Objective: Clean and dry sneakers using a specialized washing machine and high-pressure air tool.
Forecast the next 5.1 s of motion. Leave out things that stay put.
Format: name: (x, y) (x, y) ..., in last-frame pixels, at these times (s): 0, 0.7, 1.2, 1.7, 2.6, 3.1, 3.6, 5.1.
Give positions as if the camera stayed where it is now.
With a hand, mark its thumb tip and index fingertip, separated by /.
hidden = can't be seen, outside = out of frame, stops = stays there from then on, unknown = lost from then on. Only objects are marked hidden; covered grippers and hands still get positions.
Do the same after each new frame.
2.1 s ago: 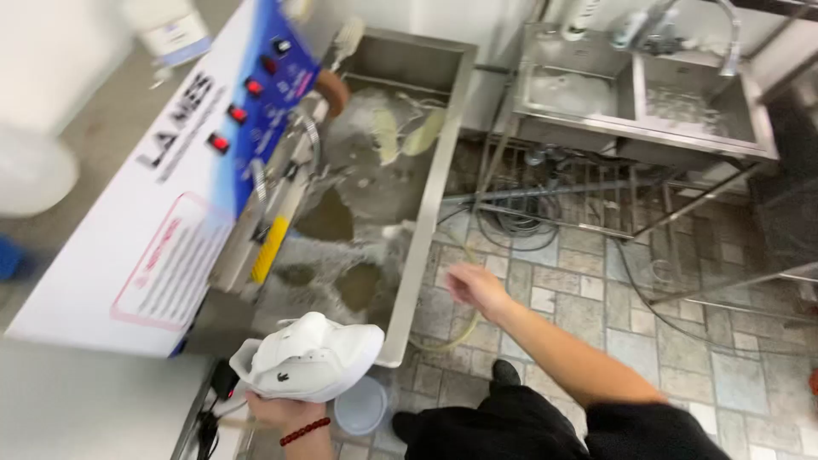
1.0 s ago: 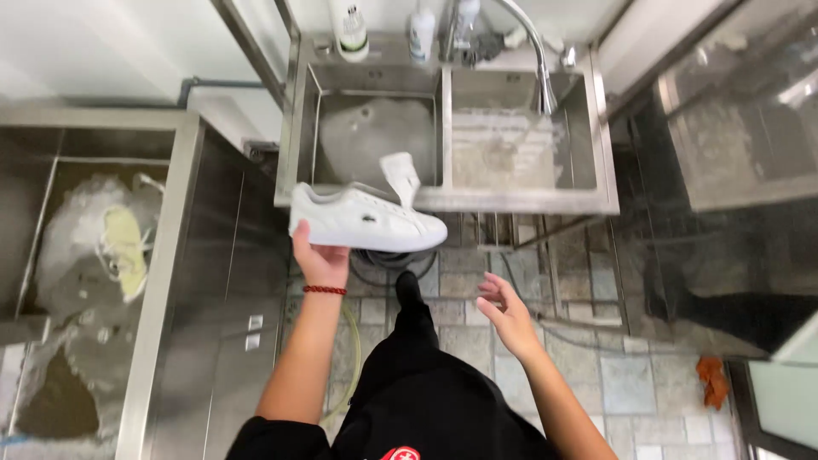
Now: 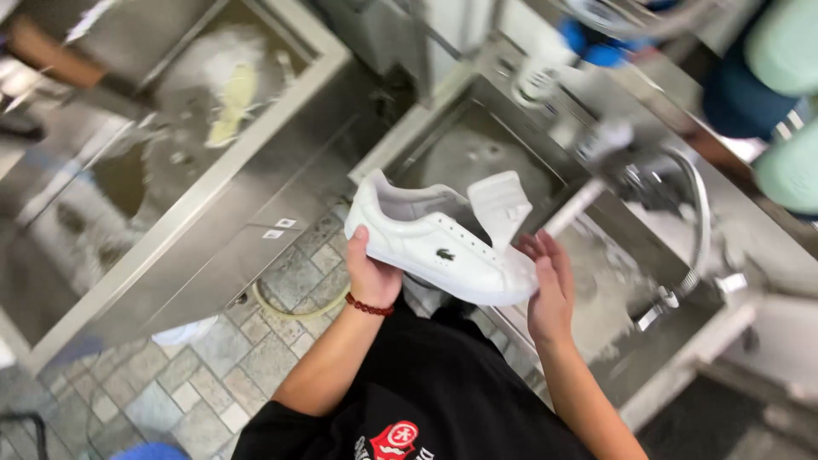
white sneaker: (441, 245) outside outside outside outside outside outside outside
blue spray gun with white bottle: hidden hidden outside outside (116, 431) outside outside outside
left hand: (360, 232)/(378, 204) outside outside outside outside outside outside outside
right hand: (539, 263)/(536, 237) outside outside outside outside outside outside outside

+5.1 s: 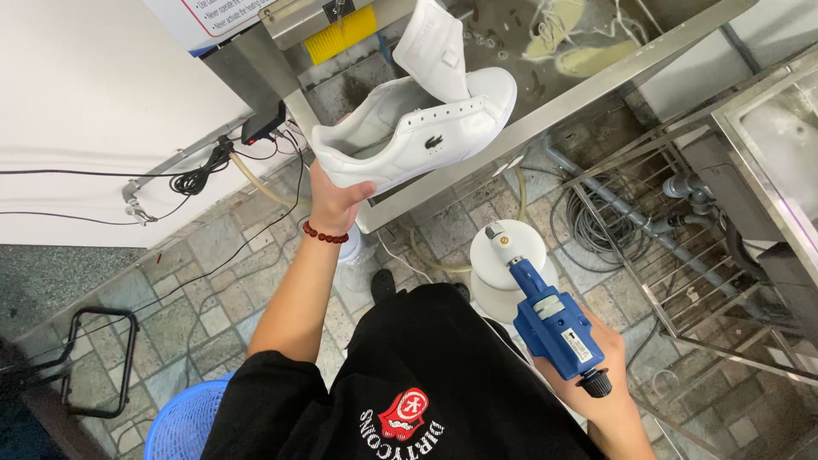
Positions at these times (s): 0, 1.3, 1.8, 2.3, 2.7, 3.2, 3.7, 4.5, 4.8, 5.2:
white sneaker: (417, 130) (409, 129) (417, 130) (415, 132) (421, 128) (426, 130) (421, 126) (443, 122) (456, 121) (481, 106)
left hand: (372, 186)/(354, 116) (365, 185)/(346, 113) (365, 188)/(347, 118) (365, 187)/(348, 114) (373, 185)/(352, 111) (377, 188)/(354, 112) (369, 181)/(349, 108) (373, 175)/(358, 100) (382, 171)/(369, 97) (390, 148)/(389, 102)
right hand: (535, 352)/(537, 320) (533, 355)/(536, 317) (533, 353)/(537, 322) (531, 357)/(535, 330) (528, 353)/(532, 320) (527, 356)/(532, 321) (532, 355)/(538, 327) (536, 360)/(541, 328) (538, 361)/(547, 333) (539, 365)/(550, 340)

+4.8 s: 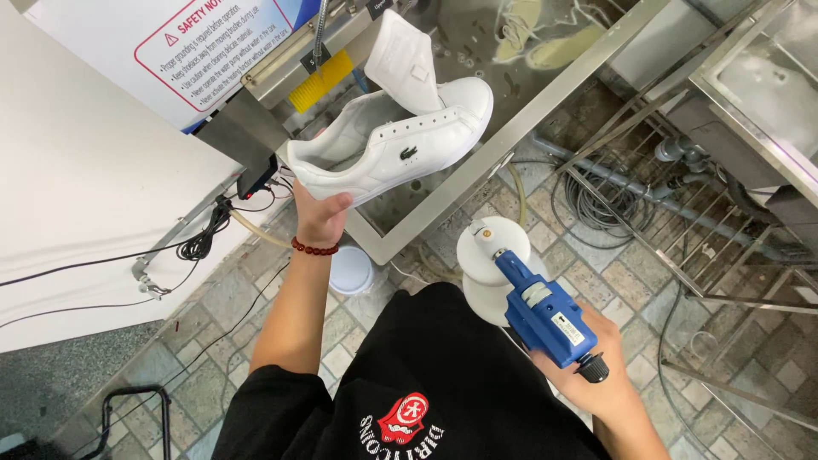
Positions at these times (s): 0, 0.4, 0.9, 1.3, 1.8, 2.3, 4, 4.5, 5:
white sneaker: (392, 141) (415, 123) (438, 116) (430, 106) (425, 101) (429, 107) (778, 130) stops
blue spray gun with white bottle: (537, 308) (545, 315) (568, 340) (574, 342) (563, 338) (563, 331) hidden hidden (631, 260)
left hand: (348, 197)/(326, 131) (355, 173)/(348, 130) (436, 165)/(389, 122) (437, 150)/(401, 119) (435, 157)/(411, 128) (438, 161)/(415, 129) outside outside outside
right hand: (536, 351)/(538, 322) (539, 355)/(544, 328) (549, 379)/(560, 370) (563, 382)/(567, 348) (557, 380)/(568, 332) (556, 373)/(569, 329) unknown

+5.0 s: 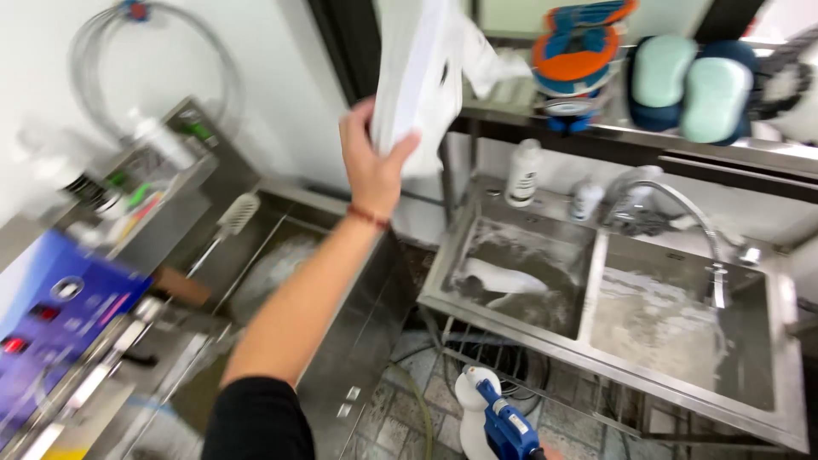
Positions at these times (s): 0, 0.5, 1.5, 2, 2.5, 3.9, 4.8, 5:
white sneaker: (419, 77) (162, 341) outside outside outside outside outside outside
blue spray gun with white bottle: (501, 422) (463, 453) outside outside outside outside outside outside
left hand: (413, 138)/(376, 107) (231, 370)/(200, 339) (188, 450)/(171, 425) (178, 459)/(163, 439) outside/(162, 444) (183, 456)/(184, 439) outside/(176, 443) outside/(178, 442)
right hand: outside/(518, 443) outside outside outside outside outside stops

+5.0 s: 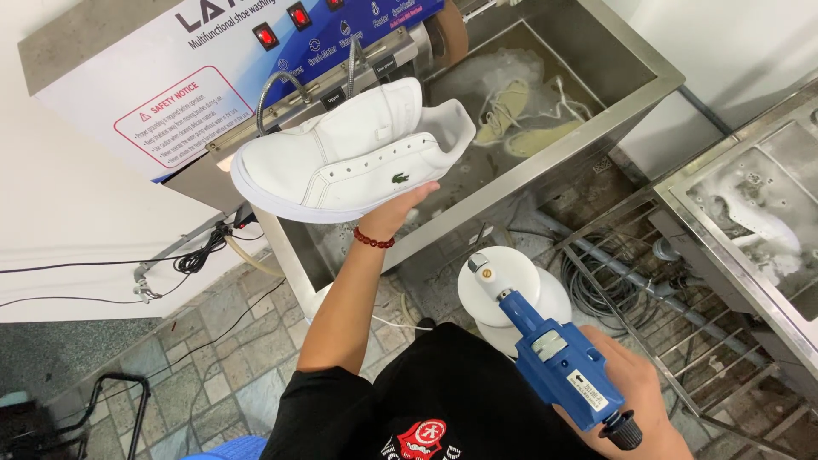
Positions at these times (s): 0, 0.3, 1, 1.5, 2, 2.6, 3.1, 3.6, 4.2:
white sneaker: (354, 157) (353, 157) (351, 174) (360, 188) (326, 167) (330, 210) (330, 210) (318, 205) (321, 209)
blue spray gun with white bottle: (551, 356) (553, 353) (558, 360) (581, 356) (592, 339) (564, 326) (570, 325) (566, 326) (558, 330)
left hand: (434, 188)/(432, 172) (434, 189)/(431, 170) (427, 198)/(422, 175) (416, 213)/(416, 184) (397, 206)/(394, 189) (382, 198)/(373, 157) (362, 196)/(363, 164) (389, 216)/(362, 154) (368, 216)/(360, 164)
right hand: (555, 400)/(559, 343) (556, 399)/(560, 343) (553, 392)/(561, 343) (561, 387)/(577, 337) (572, 381)/(581, 354) (560, 371)/(570, 327) (562, 372)/(571, 327) (561, 372)/(572, 319) (562, 373)/(570, 318)

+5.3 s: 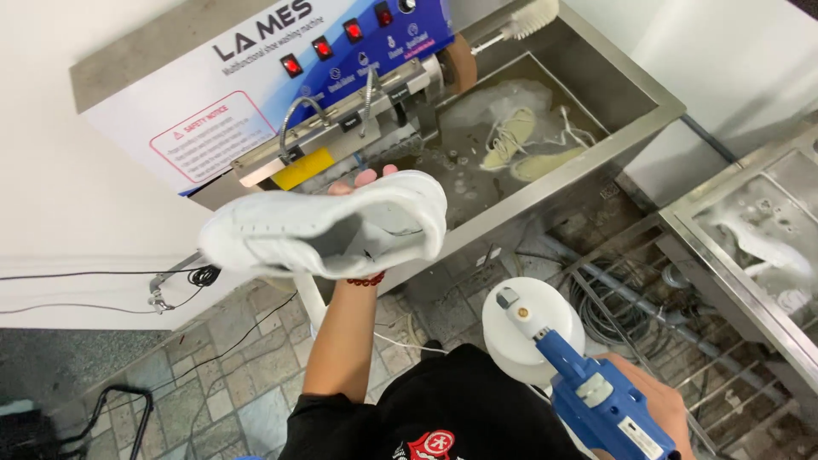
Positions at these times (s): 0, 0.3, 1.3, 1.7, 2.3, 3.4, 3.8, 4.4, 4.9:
white sneaker: (326, 230) (360, 204) (390, 236) (421, 241) (429, 245) (422, 235) (420, 231) (417, 229) (413, 228)
blue spray gun with white bottle: (593, 399) (602, 393) (573, 370) (537, 385) (545, 382) (551, 374) (552, 374) (555, 367) (560, 365)
left hand: (365, 233)/(358, 200) (389, 246)/(400, 180) (358, 245)/(391, 240) (378, 262)/(413, 256) (383, 267)/(413, 263) (381, 268)/(412, 254) (384, 270)/(414, 254) (382, 270)/(413, 251) (384, 258)/(409, 245)
right hand: (576, 411)/(584, 371) (581, 403)/(590, 364) (565, 410)/(572, 386) (553, 429)/(547, 379) (557, 427)/(552, 377) (564, 426)/(568, 373) (570, 427)/(569, 374) (569, 419)/(569, 367) (570, 415)/(574, 364)

